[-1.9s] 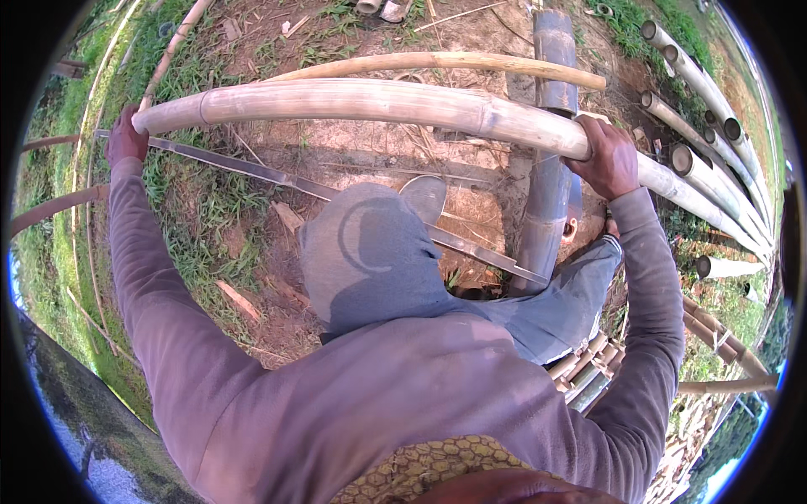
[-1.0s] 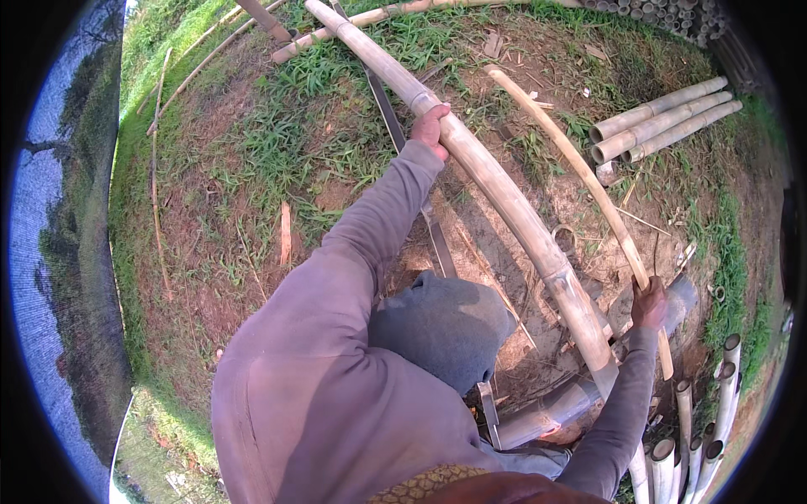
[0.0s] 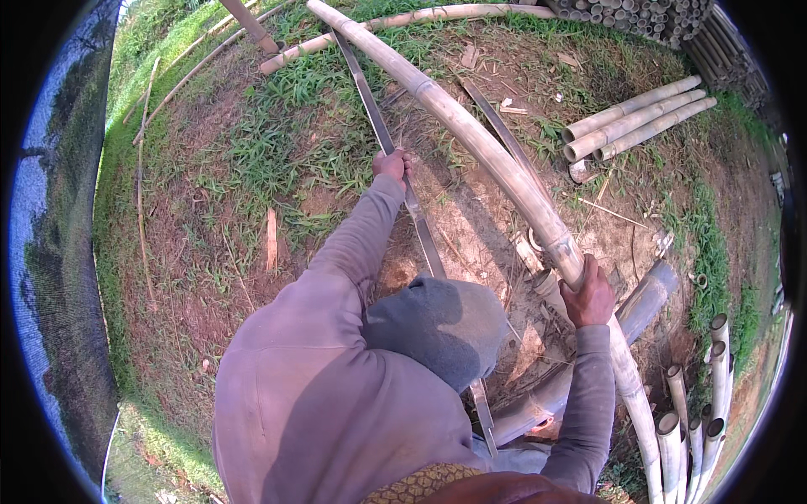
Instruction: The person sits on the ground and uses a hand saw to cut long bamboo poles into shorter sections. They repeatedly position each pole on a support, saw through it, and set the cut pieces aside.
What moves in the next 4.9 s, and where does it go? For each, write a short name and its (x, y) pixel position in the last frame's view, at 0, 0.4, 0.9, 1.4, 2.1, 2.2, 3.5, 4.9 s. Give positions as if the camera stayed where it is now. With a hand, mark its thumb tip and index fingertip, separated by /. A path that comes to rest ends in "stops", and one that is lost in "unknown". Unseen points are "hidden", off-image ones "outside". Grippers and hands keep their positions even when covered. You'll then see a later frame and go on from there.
long pale bamboo pole: (552, 233) (559, 244) (581, 293) (581, 293) (612, 320) (612, 329) (617, 355) (613, 344)
long thin bamboo strip: (419, 220) (426, 229) (469, 208) (486, 209) (567, 260) (580, 271) (613, 332) (591, 302)
hand saw with orange handle: (569, 418) (569, 418) (569, 418) (569, 418) (569, 418) (569, 418) (563, 395) (533, 449)
left hand: (402, 148)/(399, 152) (396, 164)/(394, 171) (432, 114)/(437, 131) (416, 91)/(453, 101) (409, 89)/(418, 100) (428, 93)/(432, 98) (564, 284)/(593, 271) (567, 278)/(600, 266)
right hand: (566, 283)/(587, 256) (552, 285)/(583, 255) (542, 397)/(557, 387) (560, 374)/(578, 362) (594, 343)/(610, 330) (600, 338)/(616, 325) (524, 409)/(528, 401) (478, 470)/(496, 469)

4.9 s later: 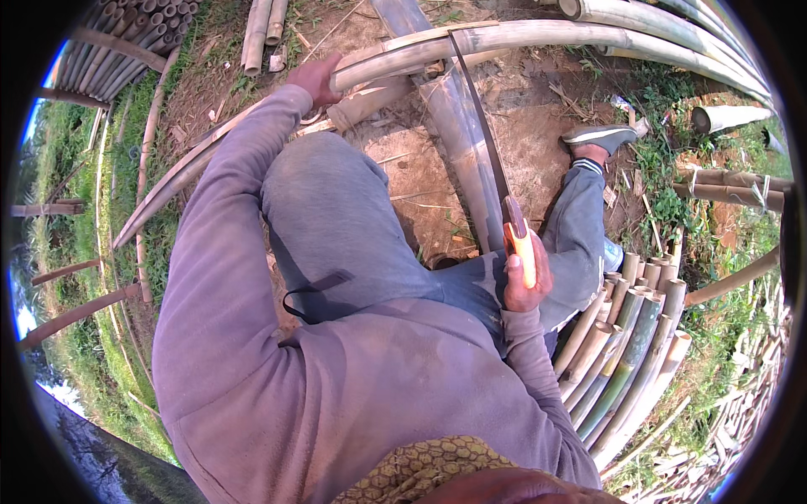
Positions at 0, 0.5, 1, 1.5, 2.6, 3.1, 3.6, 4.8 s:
long pale bamboo pole: (422, 53) (418, 54) (420, 53) (424, 49) (440, 47) (440, 51) (438, 51) (431, 72)
long thin bamboo strip: (309, 83) (308, 83) (308, 79) (450, 205) stops
hand saw with orange handle: (501, 176) (502, 179) (506, 181) (551, 145) (481, 104) (488, 138) (490, 141) (481, 113)
left hand: (338, 96)/(339, 59) (336, 95)/(336, 59) (338, 95)/(334, 64) (367, 148)/(366, 119) (451, 39)/(422, 48) (450, 42)/(423, 49) (444, 48)/(422, 35) (394, 98)/(391, 68)
right hand: (514, 256)/(530, 233) (517, 254)/(532, 231) (528, 261)/(539, 238) (551, 232)/(571, 209) (505, 167)/(520, 146) (505, 206)/(524, 184) (506, 216)/(525, 193) (498, 189)/(508, 190)

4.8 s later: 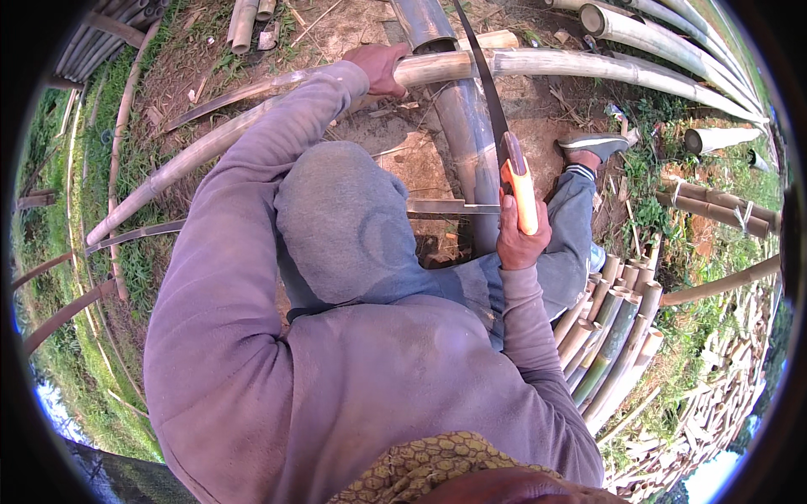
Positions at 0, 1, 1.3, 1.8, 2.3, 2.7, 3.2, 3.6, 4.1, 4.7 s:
long pale bamboo pole: (441, 67) (438, 71) (439, 71) (463, 74) stops
hand saw with orange handle: (499, 123) (492, 85) (507, 116) (525, 112) (526, 123) (531, 132) (527, 129) (524, 129) (520, 89) (521, 92)
left hand: (400, 90)/(400, 57) (405, 94)/(396, 67) (404, 95)/(399, 65) (431, 95)/(426, 64) stops
right hand: (505, 198)/(513, 199) (505, 154)/(511, 154) (520, 188)/(524, 188) (534, 184)/(538, 184) (534, 191)/(538, 191) (540, 199)/(542, 199) (535, 202)/(540, 202) (531, 200)/(535, 201) (528, 152)/(533, 157) (527, 158)/(533, 162)

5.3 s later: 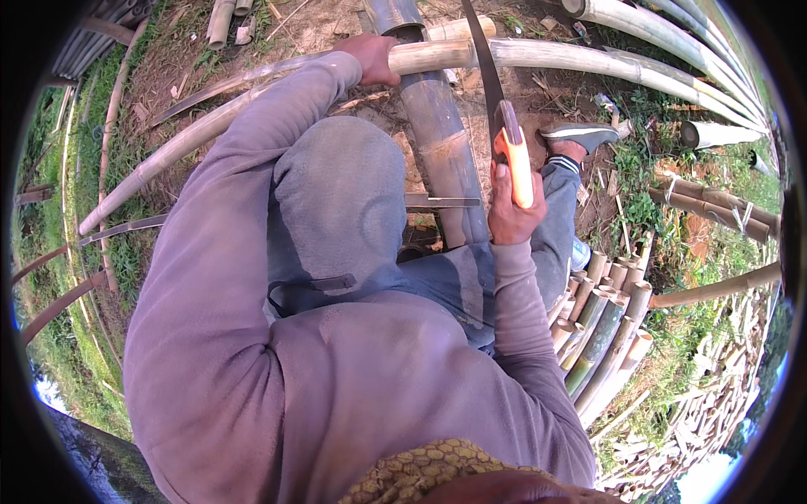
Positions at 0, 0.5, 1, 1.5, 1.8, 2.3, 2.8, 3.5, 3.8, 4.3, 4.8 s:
hand saw with orange handle: (493, 93) (497, 99) (492, 102) (488, 85) (525, 100) (491, 109) (486, 104) (498, 137) (489, 107) (490, 137) (489, 142)
right hand: (496, 169)/(504, 172) (507, 181)/(512, 180) (505, 179)/(513, 182) (505, 155)/(515, 154) (532, 179)/(536, 181) (497, 188)/(507, 184) (491, 184)/(498, 183) (504, 222)/(512, 218) (500, 184)/(509, 181) (492, 214)/(502, 209) (488, 212)/(498, 211)

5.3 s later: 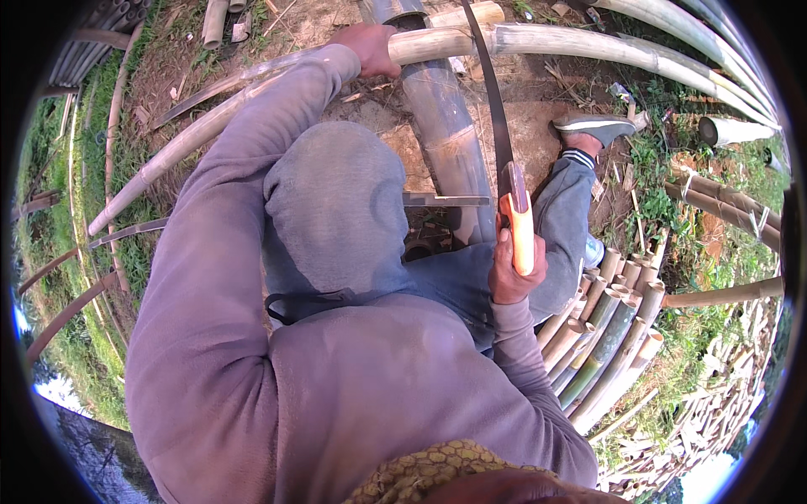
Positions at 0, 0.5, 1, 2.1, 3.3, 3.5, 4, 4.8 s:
long pale bamboo pole: (432, 44) (435, 47) (437, 47) (432, 57) (431, 63) (438, 63) (437, 60) (428, 58)
hand saw with orange handle: (502, 144) (511, 150) (512, 154) (495, 78) (520, 188) (494, 64) (499, 91) (500, 118)
left hand: (392, 71)/(388, 44) (397, 72)/(390, 46) (396, 71)/(391, 43) (390, 80)/(384, 53) (389, 88)/(383, 60) (397, 88)/(391, 61) (394, 86)/(389, 59) (385, 84)/(380, 55)
right hand: (502, 213)/(511, 212) (516, 219)/(523, 218) (517, 222)/(525, 220) (527, 149)/(541, 126) (543, 248)/(555, 215) (523, 122)/(530, 101) (527, 164)/(543, 137) (522, 198)/(540, 170)

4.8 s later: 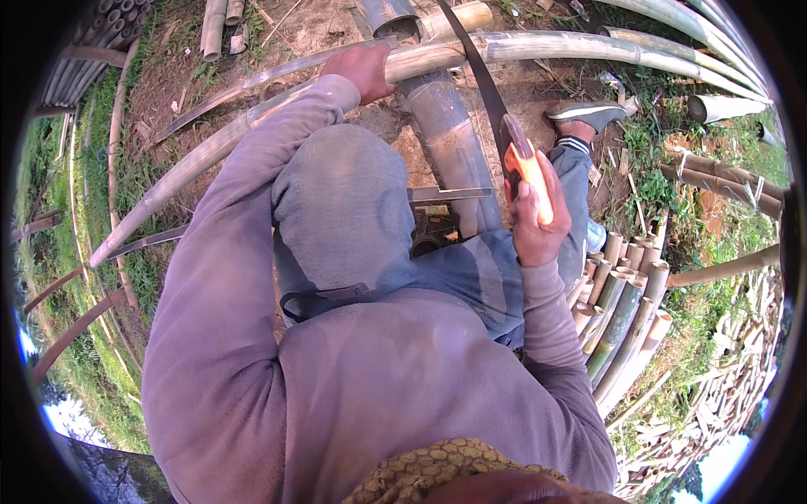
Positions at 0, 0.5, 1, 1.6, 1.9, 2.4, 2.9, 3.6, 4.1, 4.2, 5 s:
hand saw with orange handle: (497, 108) (492, 95) (482, 67) (493, 102) (481, 56) (498, 117) (509, 157) (473, 41) (479, 48) (467, 26) (514, 171)
left hand: (386, 84)/(379, 57) (386, 82)/(379, 56) (390, 83)/(383, 57) (388, 82)/(379, 57) (396, 88)/(388, 62) (394, 90)/(388, 63) (392, 89)/(385, 61) (373, 100)/(367, 70) (375, 100)/(373, 67) (376, 99)/(374, 66) (367, 104)/(366, 71)
right hand: (523, 181)/(538, 155) (522, 165)/(534, 139) (507, 131)/(520, 109) (518, 174)/(534, 148) (506, 114)/(520, 93) (522, 188)/(541, 162) (530, 238)/(547, 211) (495, 77)/(506, 82) (503, 100)/(511, 103) (489, 57)/(498, 66) (531, 260)/(535, 254)

